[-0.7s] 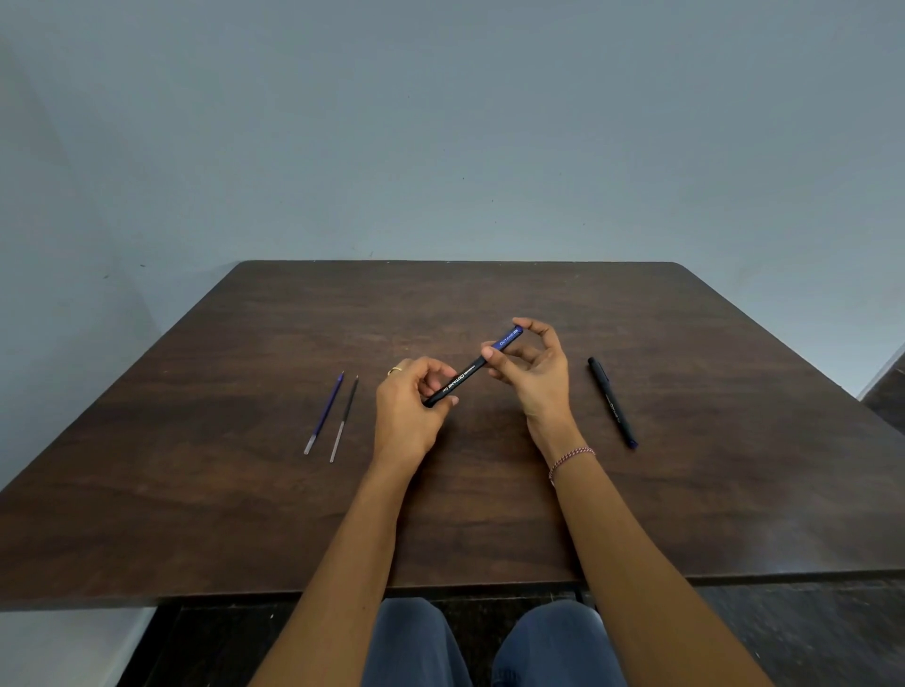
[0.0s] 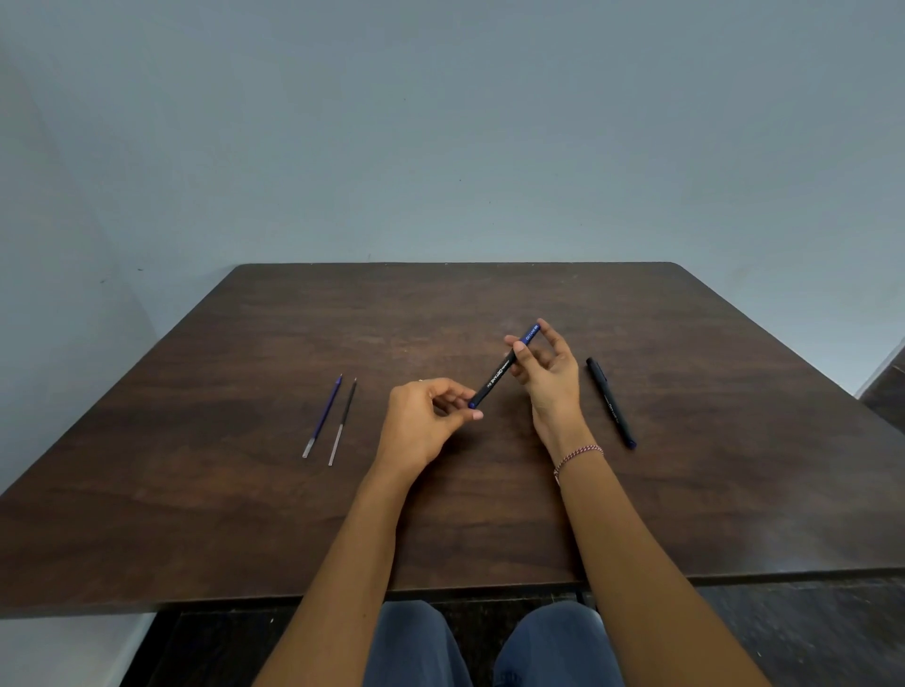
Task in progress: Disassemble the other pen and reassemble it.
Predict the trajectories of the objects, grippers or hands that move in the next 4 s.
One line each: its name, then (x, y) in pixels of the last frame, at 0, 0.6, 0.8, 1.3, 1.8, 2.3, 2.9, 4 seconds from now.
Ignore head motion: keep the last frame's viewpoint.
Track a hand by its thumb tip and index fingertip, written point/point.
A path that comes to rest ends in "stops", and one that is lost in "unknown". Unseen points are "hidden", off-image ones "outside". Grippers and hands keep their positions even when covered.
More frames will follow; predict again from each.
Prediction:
black pen with blue cap: (505, 365) (499, 367) (500, 369) (501, 369) (503, 374) (530, 387) (595, 392) (600, 400)
left hand: (481, 416)/(477, 395) (480, 425)/(475, 403) (480, 429)/(476, 407) (480, 433)/(475, 411) (491, 436)/(477, 399) (552, 446)/(495, 356) (627, 444)/(549, 354) (630, 445)/(587, 400)
right hand: (513, 343)/(535, 323) (483, 372)/(523, 317) (484, 376)/(523, 322) (485, 369)/(522, 323) (548, 321)/(521, 321) (546, 311)/(518, 332) (606, 316)/(573, 346) (604, 328)/(575, 356)

